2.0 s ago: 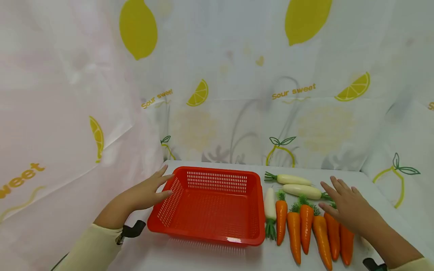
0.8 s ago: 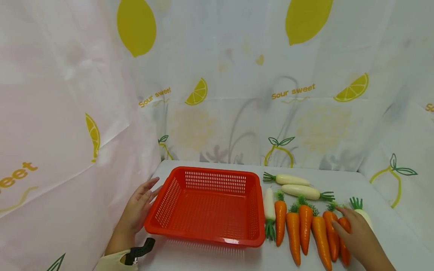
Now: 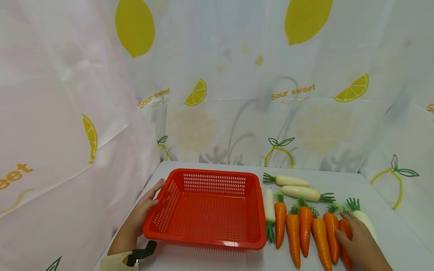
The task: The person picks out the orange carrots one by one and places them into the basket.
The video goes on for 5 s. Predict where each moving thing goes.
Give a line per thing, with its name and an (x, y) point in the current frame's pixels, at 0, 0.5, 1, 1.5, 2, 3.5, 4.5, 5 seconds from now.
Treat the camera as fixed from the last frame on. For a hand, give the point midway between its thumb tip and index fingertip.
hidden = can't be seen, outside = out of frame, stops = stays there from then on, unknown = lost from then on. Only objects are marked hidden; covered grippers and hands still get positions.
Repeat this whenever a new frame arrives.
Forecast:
orange toy carrot: (346, 243) (346, 243) (346, 241) (347, 240) (346, 237) (325, 233) (299, 237) (291, 235)
right hand: (334, 222) (336, 232) (336, 234) (338, 232) (338, 228) (319, 218) (294, 222) (283, 220)

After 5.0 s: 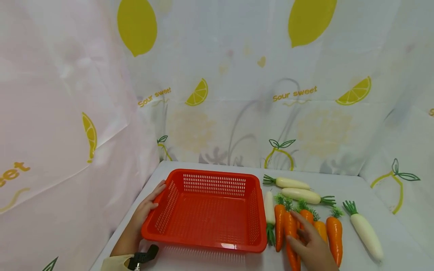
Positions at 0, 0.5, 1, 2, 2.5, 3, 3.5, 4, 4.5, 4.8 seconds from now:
orange toy carrot: (292, 238) (285, 236) (278, 231) (259, 215) (250, 211) (242, 207) (231, 207) (221, 210) (211, 209) (206, 208)
right hand: (284, 223) (278, 221) (271, 215) (252, 199) (244, 196) (235, 193) (223, 194) (212, 196) (202, 194) (198, 193)

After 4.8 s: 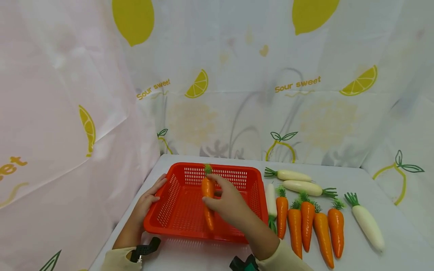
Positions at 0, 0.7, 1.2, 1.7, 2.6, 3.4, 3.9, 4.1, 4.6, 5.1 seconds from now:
orange toy carrot: (208, 202) (200, 198) (194, 195) (189, 192) (185, 194) (186, 209) stops
right hand: (199, 187) (192, 184) (185, 183) (181, 180) (179, 183) (177, 188) (180, 188) (183, 190) (199, 191) (224, 188)

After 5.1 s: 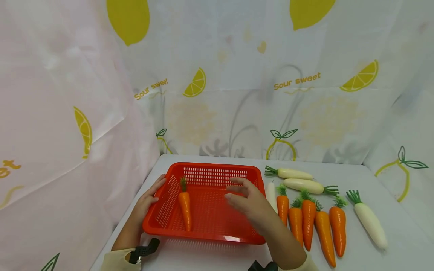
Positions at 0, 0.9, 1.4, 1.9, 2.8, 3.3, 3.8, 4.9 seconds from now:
right hand: (223, 187) (258, 186) (279, 193) (291, 197) (315, 202) (329, 205) (334, 213) (332, 219)

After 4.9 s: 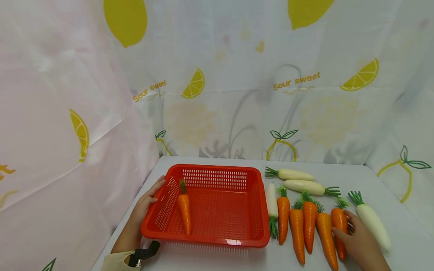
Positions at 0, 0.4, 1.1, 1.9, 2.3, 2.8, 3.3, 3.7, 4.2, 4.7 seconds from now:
orange toy carrot: (340, 231) (340, 231) (342, 230) (339, 225) (335, 225) (330, 223) (321, 222) (313, 222) (302, 223) (292, 219)
right hand: (334, 220) (336, 223) (342, 223) (342, 214) (339, 212) (332, 209) (324, 208) (316, 208) (307, 208) (297, 205)

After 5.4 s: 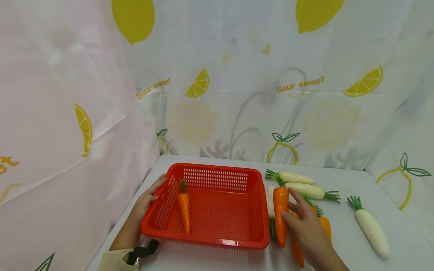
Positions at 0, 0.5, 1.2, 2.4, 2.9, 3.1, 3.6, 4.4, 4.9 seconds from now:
orange toy carrot: (281, 214) (272, 212) (256, 205) (227, 196) (221, 194) (217, 192) (211, 188) (201, 184) (196, 190)
right hand: (282, 199) (272, 196) (254, 189) (226, 181) (217, 179) (214, 178) (208, 174) (198, 173) (193, 178)

